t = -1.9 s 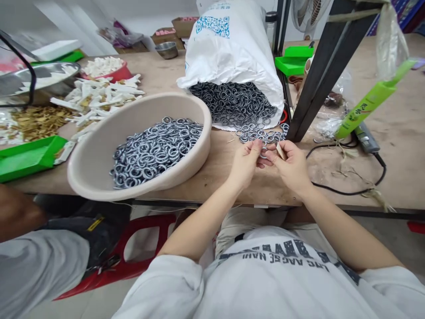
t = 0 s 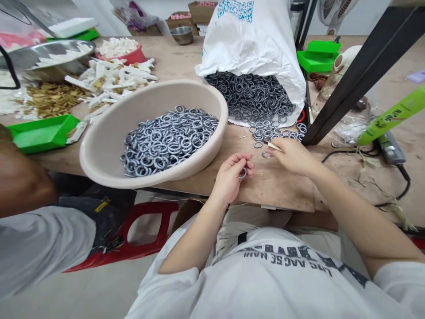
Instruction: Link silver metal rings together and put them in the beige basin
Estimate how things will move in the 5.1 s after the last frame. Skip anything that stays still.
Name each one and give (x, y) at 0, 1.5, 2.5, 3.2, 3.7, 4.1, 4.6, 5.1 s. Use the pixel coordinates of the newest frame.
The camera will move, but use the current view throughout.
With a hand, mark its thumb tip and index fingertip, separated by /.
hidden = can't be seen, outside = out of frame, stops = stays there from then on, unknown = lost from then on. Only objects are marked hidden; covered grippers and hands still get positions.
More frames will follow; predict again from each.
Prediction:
small knife with white handle: (273, 146) (274, 153) (271, 164) (276, 175) (276, 138) (274, 156) (274, 167) (273, 175)
bunch of silver metal rings: (242, 173) (263, 172) (264, 174) (269, 175) (253, 181) (259, 172) (263, 175) (263, 182)
left hand: (248, 158)/(251, 158) (263, 161)/(261, 178) (264, 161)/(266, 176) (272, 166)/(268, 181) (257, 166)/(262, 167) (260, 157)/(267, 167) (265, 161)/(266, 179) (265, 162)/(263, 186)
right hand: (268, 150)/(272, 154) (273, 156)/(281, 168) (265, 167)/(265, 167) (271, 179)/(281, 187) (272, 138)/(277, 137) (265, 156)/(266, 164) (263, 172)/(264, 168) (270, 181)/(279, 188)

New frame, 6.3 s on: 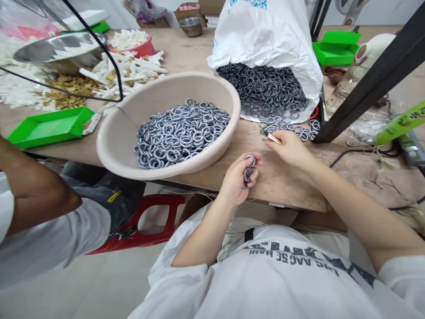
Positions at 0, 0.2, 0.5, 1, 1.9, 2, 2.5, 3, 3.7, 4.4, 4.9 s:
small knife with white handle: (272, 137) (283, 160) (284, 169) (285, 172) (289, 164) (288, 165) (283, 172) (298, 145) (304, 149) (303, 164) (294, 167)
bunch of silver metal rings: (248, 171) (267, 169) (273, 173) (278, 178) (276, 172) (276, 172) (275, 176) (217, 139) hidden hidden hidden
bunch of silver metal rings: hidden hidden hidden hidden hidden hidden hidden hidden (270, 132) (289, 160) (283, 166)
left hand: (256, 156)/(259, 156) (265, 154)/(269, 162) (277, 156)/(274, 170) (284, 163)/(279, 176) (277, 157)/(276, 167) (277, 157)/(276, 167) (279, 159)/(276, 172) (224, 135)/(222, 127) (270, 134)/(270, 131) (293, 155)/(288, 166) (286, 154)/(281, 173)
right hand: (265, 144)/(268, 149) (273, 159)/(273, 163) (279, 172)/(282, 177) (283, 173)/(293, 183) (279, 161)/(280, 166) (278, 162)/(280, 164) (278, 179)/(290, 186) (297, 147)/(303, 162) (300, 151)/(304, 163) (289, 165)/(294, 164) (290, 169)/(294, 177)

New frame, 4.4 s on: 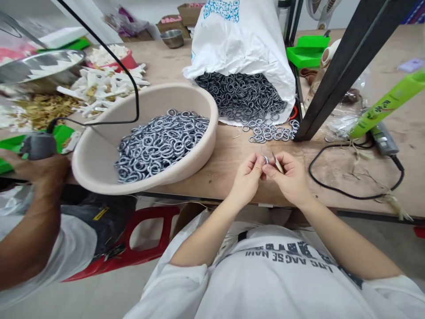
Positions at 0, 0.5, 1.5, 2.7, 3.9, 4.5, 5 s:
small knife with white handle: (278, 164) (270, 168) (257, 136) (275, 159) (272, 166) (288, 140) (257, 135)
bunch of silver metal rings: (265, 161) (260, 168) (246, 166) (263, 163) (258, 165) (256, 169) (235, 170)
left hand: (266, 156)/(266, 167) (259, 156)/(259, 174) (245, 161)/(251, 161) (262, 159)/(263, 162) (258, 159)/(259, 170) (257, 164)/(257, 175) (241, 155)/(238, 160)
right hand: (263, 167)/(270, 165) (266, 170)/(272, 178) (256, 140)/(260, 140) (266, 164)/(268, 165) (269, 167)/(273, 176) (280, 139)/(282, 152) (252, 138)/(254, 144)

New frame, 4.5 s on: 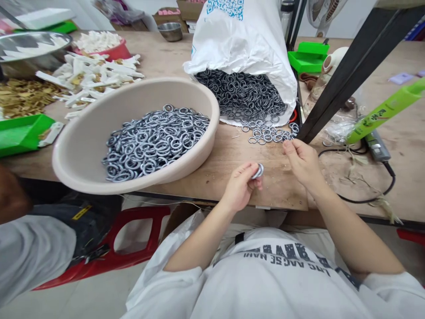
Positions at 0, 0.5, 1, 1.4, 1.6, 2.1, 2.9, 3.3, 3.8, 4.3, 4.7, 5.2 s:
small knife with white handle: (290, 143) (258, 136) (284, 157) (277, 164) (277, 164) (270, 176) (267, 147) (268, 158) (277, 157) (271, 155) (265, 170) (274, 148)
bunch of silver metal rings: (258, 171) (235, 171) (259, 165) (268, 166) (267, 169) (265, 172) (243, 173) (260, 170) (265, 165) (259, 168) (260, 168) (266, 176)
left hand: (259, 166)/(258, 176) (243, 155)/(238, 161) (267, 159)/(265, 163) (271, 160)/(270, 170) (270, 160)/(268, 169) (267, 159)/(267, 171) (250, 157)/(250, 159) (264, 158)/(265, 169) (266, 157)/(264, 169) (262, 155)/(261, 172) (263, 156)/(259, 173) (270, 167)/(264, 181)
right hand: (282, 141)/(283, 154) (253, 139)/(255, 145) (269, 159)/(263, 155) (268, 166)/(267, 163) (266, 167)/(268, 163) (267, 183)/(273, 188) (260, 150)/(263, 156) (260, 163)/(261, 159) (264, 161)/(268, 166) (267, 161)/(266, 164) (263, 174)/(269, 179) (275, 150)/(277, 162)

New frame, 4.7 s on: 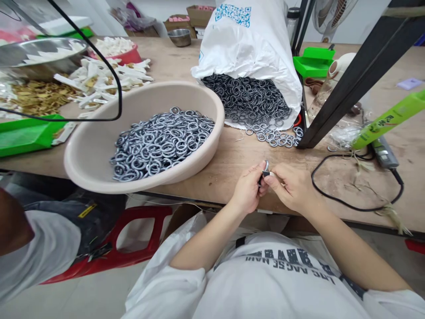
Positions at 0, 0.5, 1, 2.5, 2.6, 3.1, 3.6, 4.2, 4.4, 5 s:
small knife with white handle: (269, 175) (279, 152) (278, 142) (273, 136) (274, 136) (279, 165) (274, 171) (270, 136) (272, 137) (279, 165)
bunch of silver metal rings: (264, 172) (270, 181) (243, 177) (245, 178) (244, 177) (267, 172) (267, 179) (241, 178) (245, 176) (267, 179)
left hand: (268, 161)/(263, 177) (274, 171)/(267, 185) (250, 161)/(255, 164) (248, 161)/(253, 166) (247, 157)/(251, 164) (267, 163)/(268, 176) (270, 168)/(269, 184) (240, 159)/(245, 171) (248, 157)/(249, 165) (267, 165)/(268, 179)
right hand: (267, 178)/(273, 184) (279, 155)/(281, 166) (268, 147)/(270, 150) (269, 138)/(272, 138) (267, 140)/(271, 144) (272, 160)/(272, 168) (271, 171)/(278, 184) (268, 139)/(270, 137) (269, 139)/(272, 139) (271, 162)/(268, 162)

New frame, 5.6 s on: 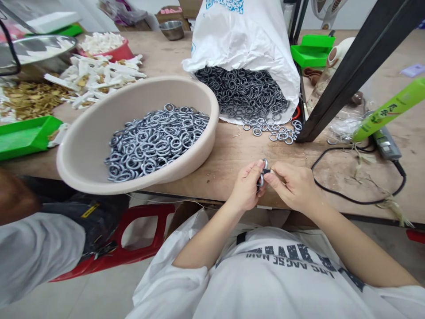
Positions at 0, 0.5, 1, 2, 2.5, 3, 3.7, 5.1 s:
small knife with white handle: (269, 172) (270, 134) (275, 163) (275, 132) (262, 138) (280, 134) (292, 161) (277, 178)
bunch of silver metal rings: (262, 175) (242, 174) (263, 174) hidden hidden hidden hidden hidden
silver metal ring pair: hidden hidden hidden hidden hidden (257, 129) (279, 167) (274, 171)
left hand: (265, 161)/(264, 176) (245, 158)/(248, 166) (263, 157)/(265, 167) unknown
right hand: (268, 173)/(278, 182) (268, 137)/(273, 137) (264, 164)/(265, 162) (272, 135)/(277, 139) (258, 139)/(259, 132) (271, 135)/(270, 130) (281, 160)/(272, 165) (273, 181)/(287, 190)

